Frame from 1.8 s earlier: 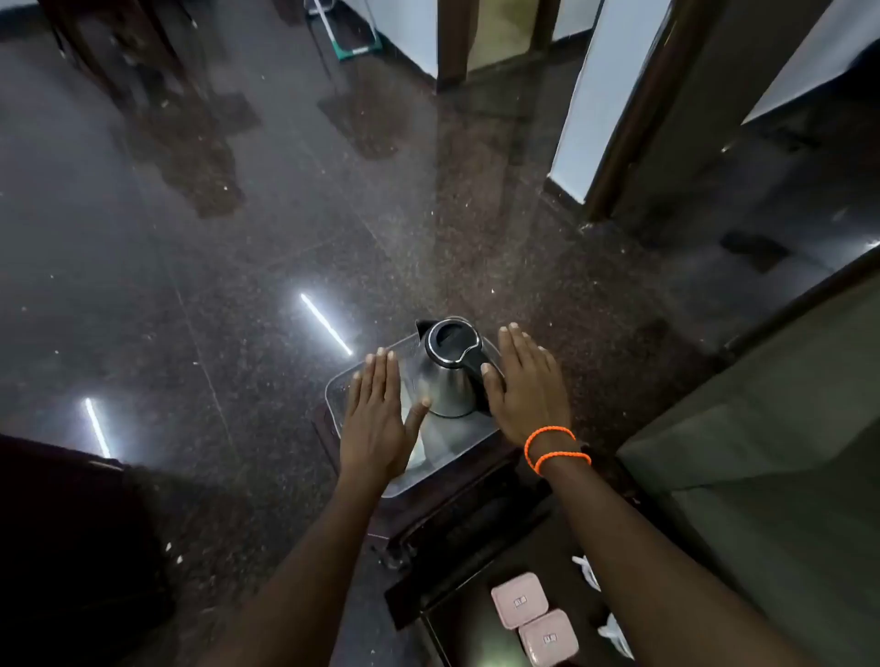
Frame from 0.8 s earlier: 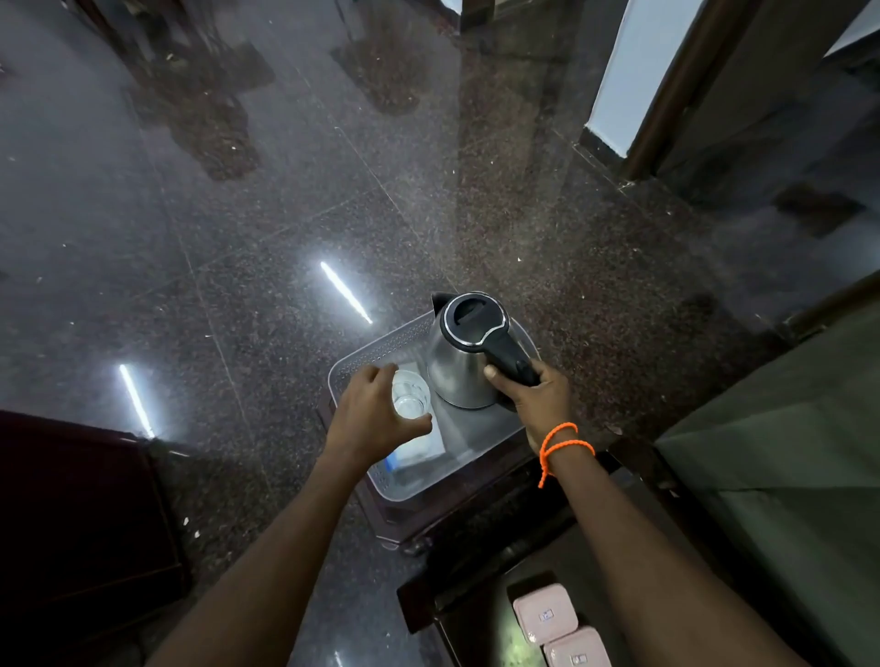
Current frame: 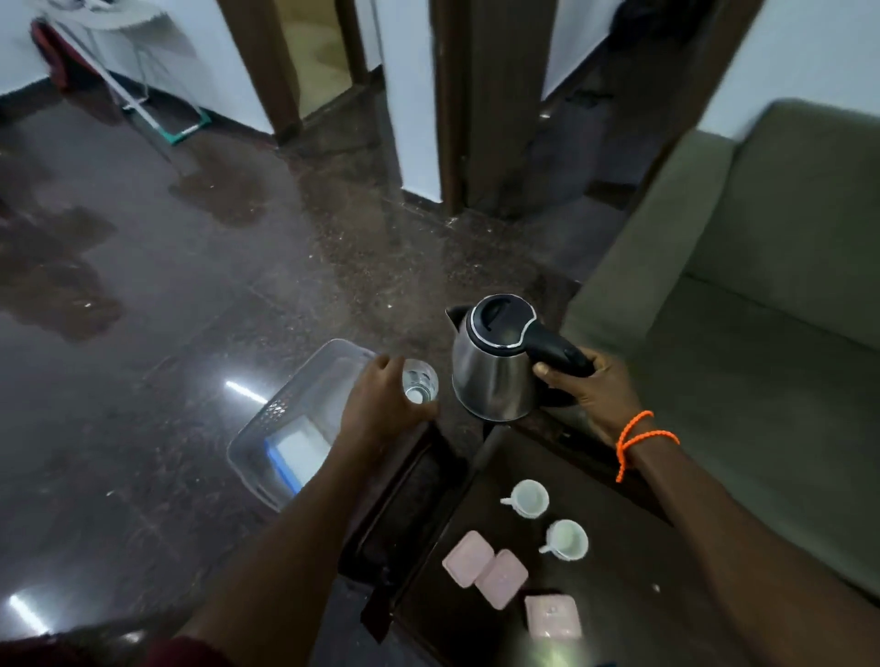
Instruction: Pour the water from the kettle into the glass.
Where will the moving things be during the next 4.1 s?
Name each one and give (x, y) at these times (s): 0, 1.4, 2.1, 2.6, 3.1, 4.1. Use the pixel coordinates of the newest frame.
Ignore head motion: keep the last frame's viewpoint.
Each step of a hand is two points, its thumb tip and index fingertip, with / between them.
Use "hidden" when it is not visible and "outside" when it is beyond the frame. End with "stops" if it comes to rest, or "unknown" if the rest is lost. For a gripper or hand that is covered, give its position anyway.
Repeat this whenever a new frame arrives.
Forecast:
steel kettle with black handle: (499, 358) (795, 568) (746, 621) (743, 618) (746, 624) (759, 627)
clear drinking glass: (418, 384) (644, 540) (636, 537) stops
left hand: (442, 407)/(409, 363) (671, 578)/(655, 518) (601, 514)/(594, 510) (600, 511)/(599, 512) (596, 512)/(597, 516) (603, 515)/(596, 523)
right hand: (536, 372)/(542, 360) (845, 605)/(837, 593) (738, 606)/(778, 638) (724, 596)/(749, 611) (724, 600)/(755, 610) (733, 596)/(753, 593)

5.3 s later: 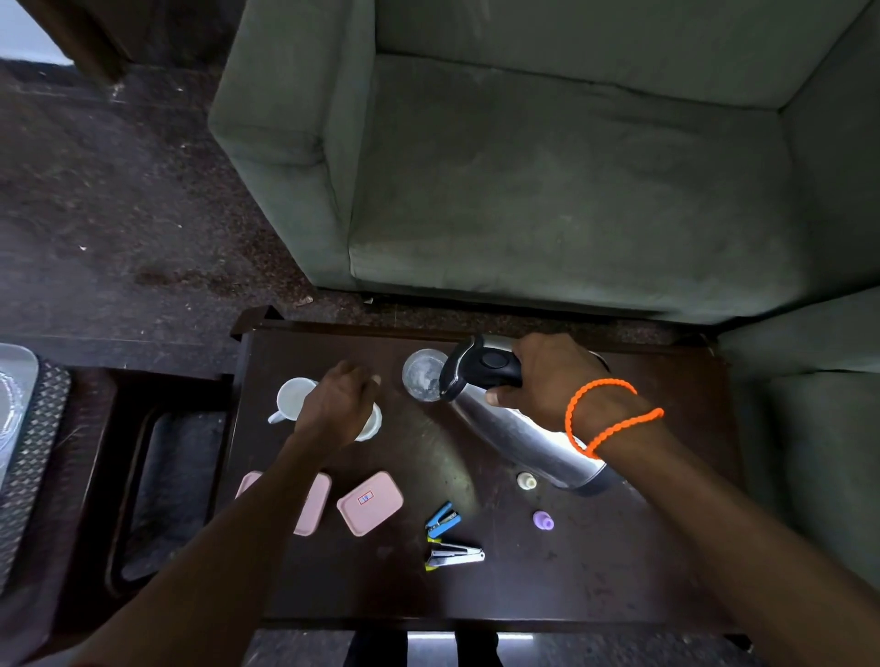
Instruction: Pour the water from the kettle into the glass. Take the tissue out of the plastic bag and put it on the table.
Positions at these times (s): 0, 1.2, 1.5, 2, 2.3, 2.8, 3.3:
steel kettle with black handle: (516, 415) (455, 392) (205, 352) outside outside outside outside
left hand: (372, 378)/(366, 392) (325, 365)/(318, 386) (140, 388)/(148, 408) outside outside outside outside
right hand: (483, 392)/(508, 372) (503, 376)/(510, 357) (302, 346)/(304, 310) outside outside outside outside

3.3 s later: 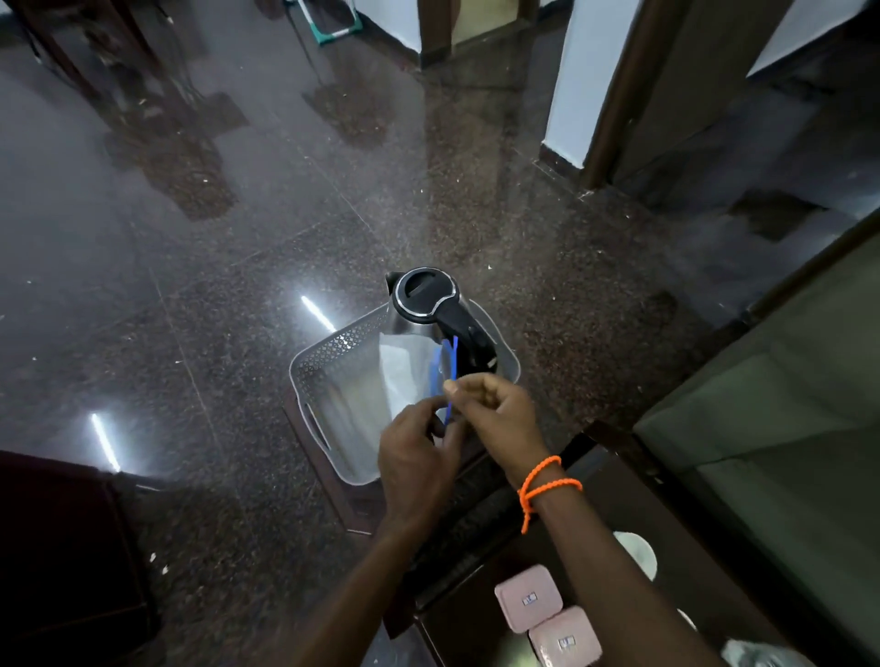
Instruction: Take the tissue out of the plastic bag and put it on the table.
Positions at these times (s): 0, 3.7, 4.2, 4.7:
clear plastic bag with blue zip: (417, 377) hidden hidden outside
white folded tissue: (410, 375) outside outside outside
right hand: (446, 386)/(450, 398) outside outside outside

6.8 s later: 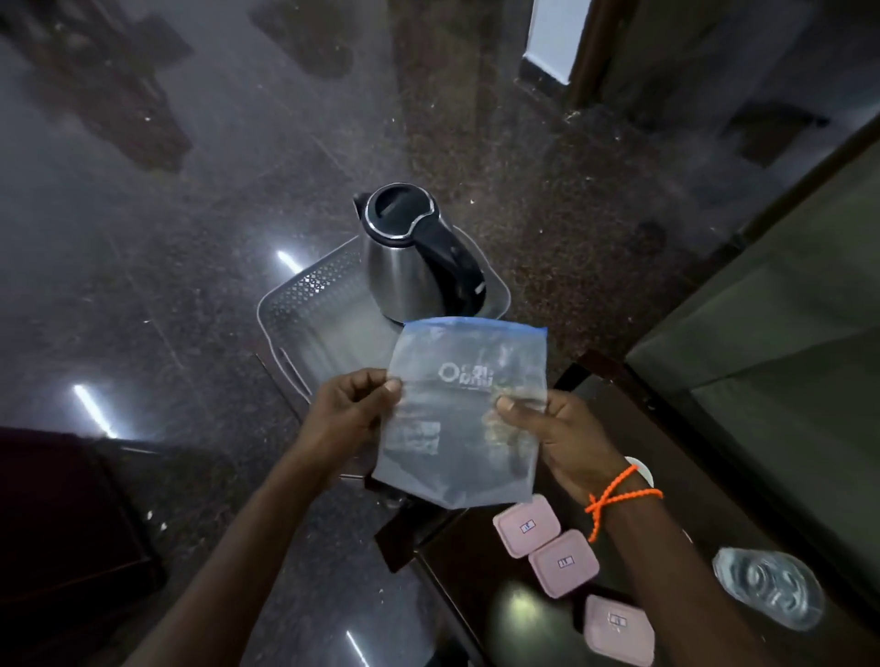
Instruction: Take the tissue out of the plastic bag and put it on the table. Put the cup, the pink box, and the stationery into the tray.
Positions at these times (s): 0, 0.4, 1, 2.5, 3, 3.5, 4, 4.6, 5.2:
clear plastic bag with blue zip: (462, 410) (388, 403) (342, 343) (356, 362) stops
white cup: (639, 472) (639, 472) (639, 472) (633, 488) (592, 429) (370, 340) (348, 279) (349, 277) (343, 284)
white cup: (665, 541) (665, 541) (665, 541) (660, 542) (640, 473) (443, 339) (420, 335) stops
left hand: (398, 387)/(406, 391) (346, 397)/(348, 382) (272, 292)/(279, 293) (632, 515)/(658, 471) (599, 463)/(602, 414) (384, 371)/(379, 317) (362, 298)/(353, 258) (362, 306)/(336, 242) (519, 505)/(527, 436)
right hand: (501, 405)/(493, 402) (443, 401)/(431, 390) (381, 360)/(387, 343) (640, 540)/(682, 534) (620, 483)/(657, 459) (414, 347)/(457, 326) (400, 340)/(435, 325) (398, 341)/(441, 325) (542, 541)/(576, 509)

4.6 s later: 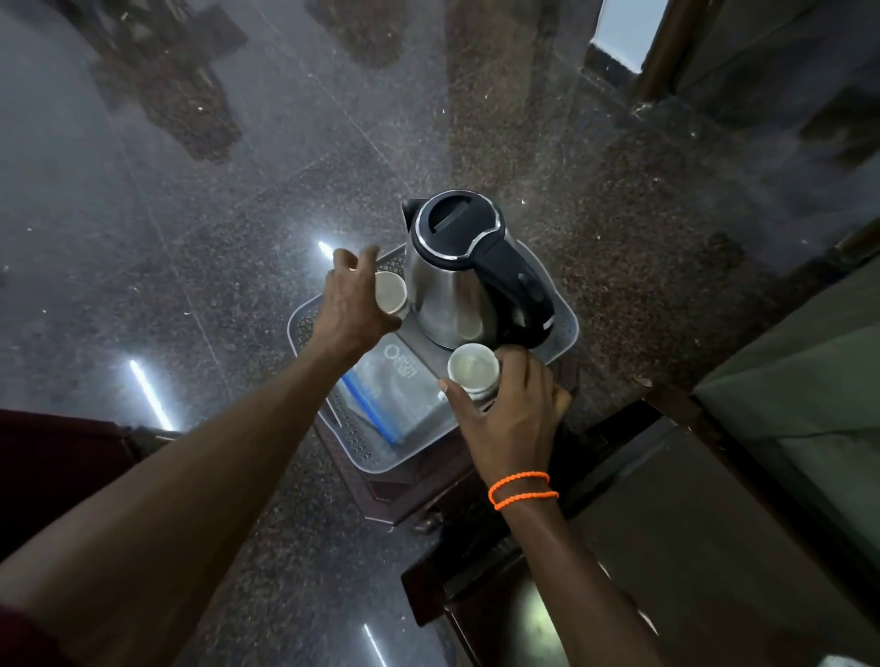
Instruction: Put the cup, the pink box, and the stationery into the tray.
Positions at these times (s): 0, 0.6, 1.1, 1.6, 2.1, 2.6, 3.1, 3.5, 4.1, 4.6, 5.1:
pink box: (563, 595) (563, 595) (559, 586) (390, 401) (391, 384) (380, 386) (370, 389) stops
pink box: (603, 643) (603, 643) (602, 625) (439, 447) (400, 418) (388, 425) stops
pink box: outside outside outside outside outside outside outside outside (683, 660) (395, 390) (337, 349)
left hand: (402, 327)/(377, 254) (578, 588)/(591, 501) (547, 627)/(601, 575) (376, 473)/(394, 367) (359, 422)/(412, 352) (357, 400)/(405, 359) (443, 406)/(459, 366) outside (648, 617)/(646, 619) (378, 369)/(381, 374) (311, 345)/(319, 344)
right hand: (443, 378)/(494, 360) (604, 632)/(647, 594) outside/(627, 628) (400, 491)/(443, 429) (365, 456)/(401, 408) (393, 431)/(394, 418) (490, 499)/(507, 470) outside (633, 647)/(684, 637) (368, 430)/(415, 385) (330, 374)/(351, 344)

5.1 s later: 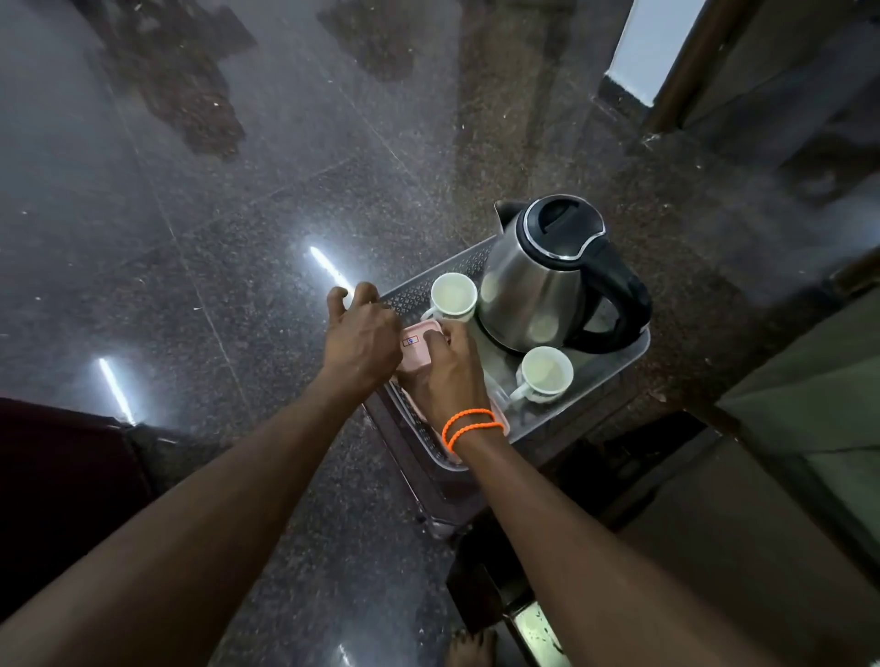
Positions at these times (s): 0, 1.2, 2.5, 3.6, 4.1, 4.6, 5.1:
small blue stapler: hidden hidden outside (445, 385) (469, 403) hidden hidden
silver and yellow stapler: outside outside outside (475, 433) (492, 446) hidden hidden
left hand: (386, 341)/(390, 340) (818, 599)/(826, 589) outside (454, 393)/(440, 388) (609, 438)/(611, 426) outside outside
right hand: (405, 370)/(424, 341) outside/(856, 650) outside (501, 428)/(476, 403) (650, 518)/(640, 488) outside outside

